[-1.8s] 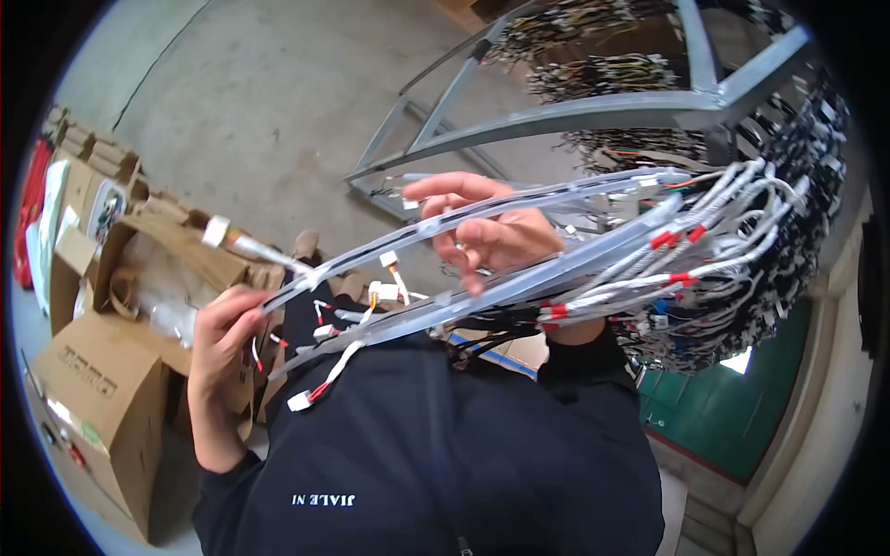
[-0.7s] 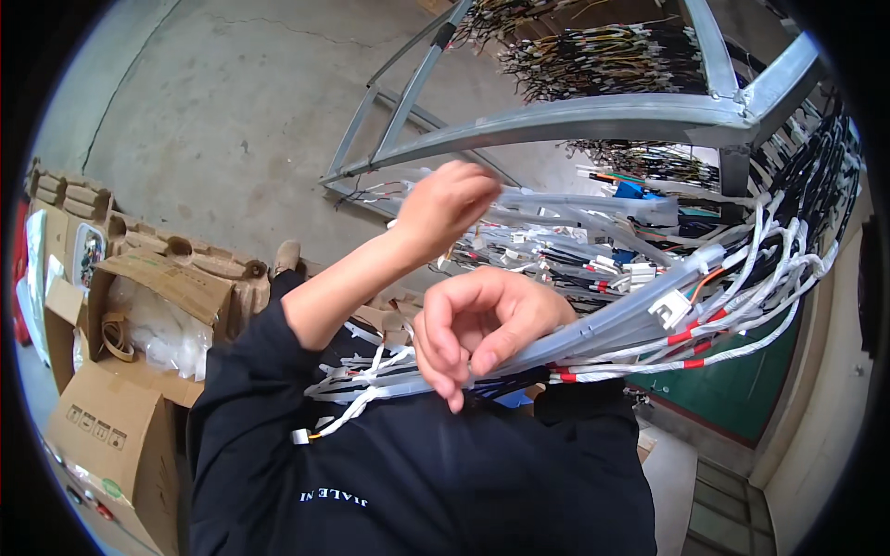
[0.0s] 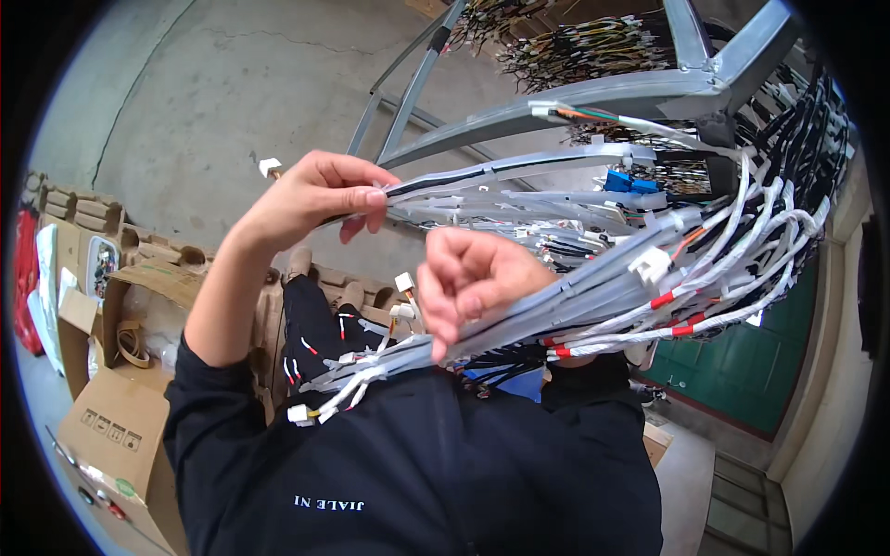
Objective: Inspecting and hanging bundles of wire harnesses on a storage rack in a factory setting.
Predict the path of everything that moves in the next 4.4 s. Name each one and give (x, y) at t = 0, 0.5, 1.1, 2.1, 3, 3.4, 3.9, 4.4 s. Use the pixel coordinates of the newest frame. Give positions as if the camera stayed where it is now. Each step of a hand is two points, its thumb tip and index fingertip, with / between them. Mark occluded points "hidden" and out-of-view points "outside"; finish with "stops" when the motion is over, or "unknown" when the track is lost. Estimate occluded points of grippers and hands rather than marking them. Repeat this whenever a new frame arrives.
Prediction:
bundle of wire harnesses: (612, 299) (575, 303) (502, 329) (527, 327) (625, 309) (638, 309) (591, 307) (558, 321)
wire harness with clear strip: (494, 170) (421, 239) (363, 280) (380, 329) hidden hidden hidden hidden
wire harness with clear strip: hidden hidden hidden hidden (517, 197) (532, 205) (399, 292) (354, 335)
left hand: (385, 194)/(402, 191) (370, 238)/(381, 272) (252, 319)/(271, 310) (258, 277)/(242, 234) (325, 286)/(354, 230) (484, 212)/(487, 190) (320, 290)/(319, 255) (280, 315)/(283, 301)
right hand: (460, 301)/(455, 278) (462, 229)/(405, 218) (496, 207)/(442, 203) (440, 295)/(433, 289) (496, 256)/(484, 314) (520, 310)/(502, 330) (495, 256)/(438, 231) (500, 251)/(468, 241)

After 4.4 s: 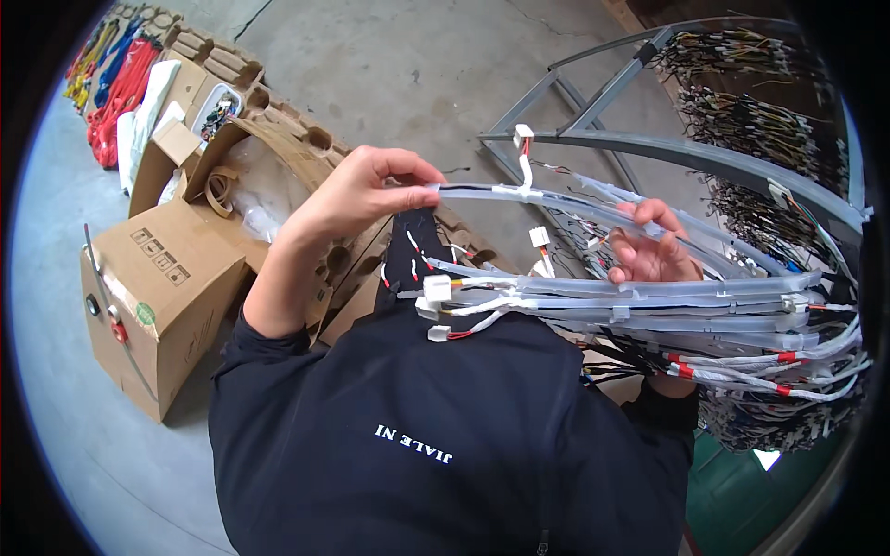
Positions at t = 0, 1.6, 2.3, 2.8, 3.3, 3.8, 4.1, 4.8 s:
bundle of wire harnesses: (681, 317) (707, 324) (728, 327) (682, 306) (661, 304) (659, 300) (659, 300) (675, 293)
wire harness with clear strip: (584, 208) (687, 207) hidden hidden hidden hidden hidden hidden
wire harness with clear strip: hidden hidden (685, 246) (601, 193) (571, 187) (570, 187) (574, 197) (621, 206)
left hand: (435, 196)/(439, 188) (432, 192)/(466, 165) (600, 209)/(609, 201) (450, 175)/(470, 163) (436, 161)/(445, 164) (372, 133)/(368, 161) (384, 138)/(367, 149) (500, 146)/(515, 119)
right hand: (664, 233)/(638, 213) (636, 292)/(640, 281) (625, 246)/(601, 255) (628, 197)/(591, 171) (656, 190)/(597, 181) (650, 192)/(614, 185) (635, 197)/(604, 192) (605, 221)/(593, 204)

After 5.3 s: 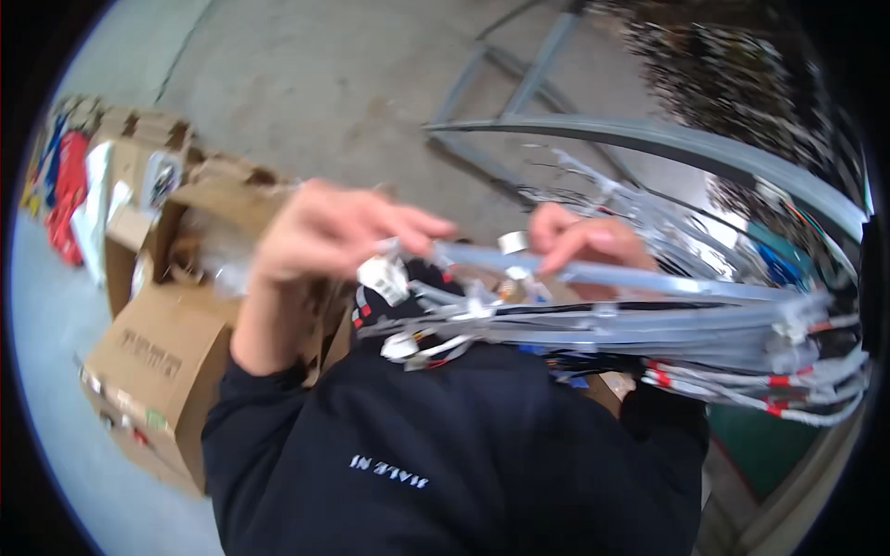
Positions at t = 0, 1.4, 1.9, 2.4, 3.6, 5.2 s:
bundle of wire harnesses: (667, 336) (659, 333) (707, 360) (700, 229) (757, 233) hidden
wire harness with clear strip: hidden (548, 227) (639, 232) hidden hidden hidden
left hand: (355, 271)/(374, 256) (383, 216)/(377, 200) (450, 215)/(444, 203) (652, 345)/(705, 253) (664, 324)/(650, 212) unknown
right hand: (597, 232)/(552, 279) (624, 251)/(591, 202) (612, 259)/(587, 191) (599, 216)/(578, 195) (635, 331)/(650, 320) (841, 297)/(836, 279)

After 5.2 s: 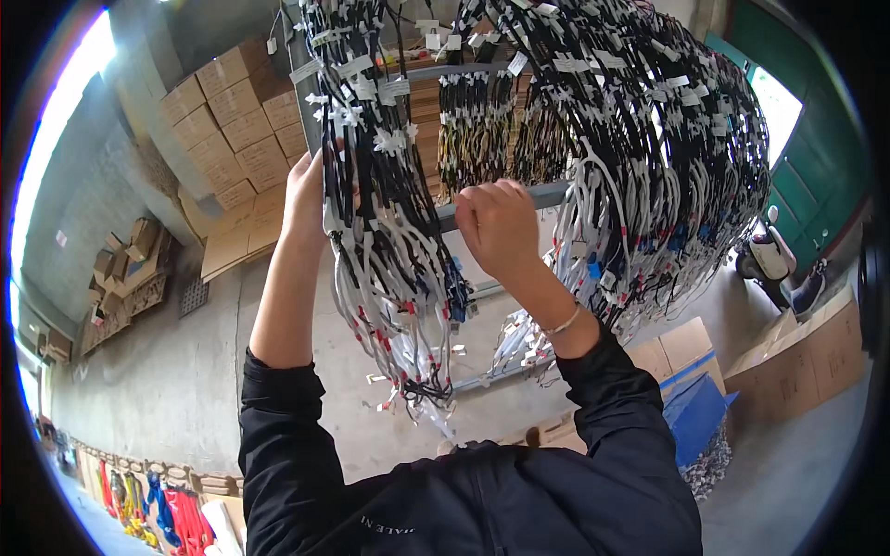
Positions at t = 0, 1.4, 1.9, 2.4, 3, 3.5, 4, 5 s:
bundle of wire harnesses: (382, 236) (387, 155) stops
bundle of black and white wire harnesses: (584, 181) (584, 181) (586, 143) (536, 145) (535, 149) (563, 165) (570, 192) (570, 192)
left hand: (329, 140)/(342, 148) (540, 53)/(477, 55) (575, 77)/(578, 80) (475, 57)/(487, 65) (494, 67)/(516, 71) (490, 68)/(511, 73) (471, 84)/(451, 92) (538, 171)/(484, 121)
right hand: (459, 199)/(463, 196) (629, 136)/(631, 108) (626, 123)/(645, 97) (646, 129)/(653, 103) (572, 134)/(582, 109) (604, 162)/(601, 156) (584, 219)/(585, 193) (629, 128)/(602, 130)

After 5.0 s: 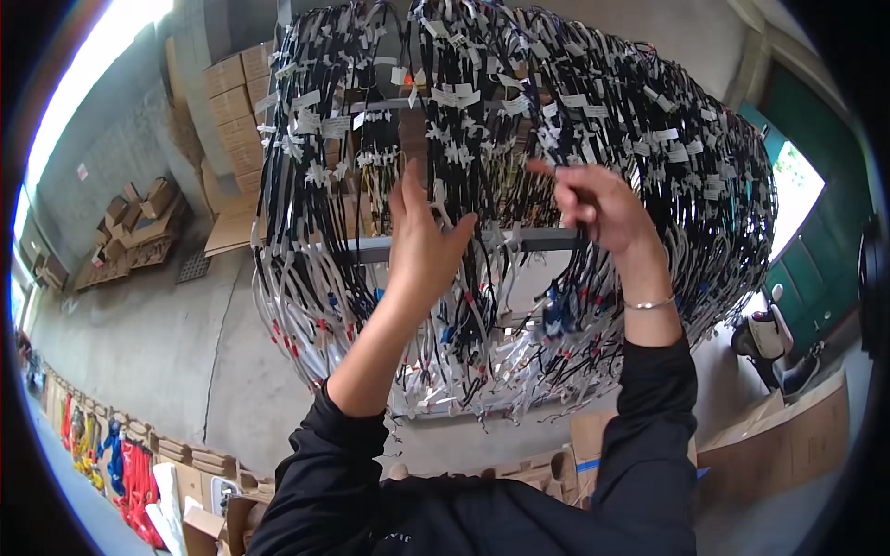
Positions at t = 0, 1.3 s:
left hand: (460, 215)/(408, 160) (527, 385)/(530, 350)
right hand: (564, 176)/(537, 177) (575, 335)/(531, 315)

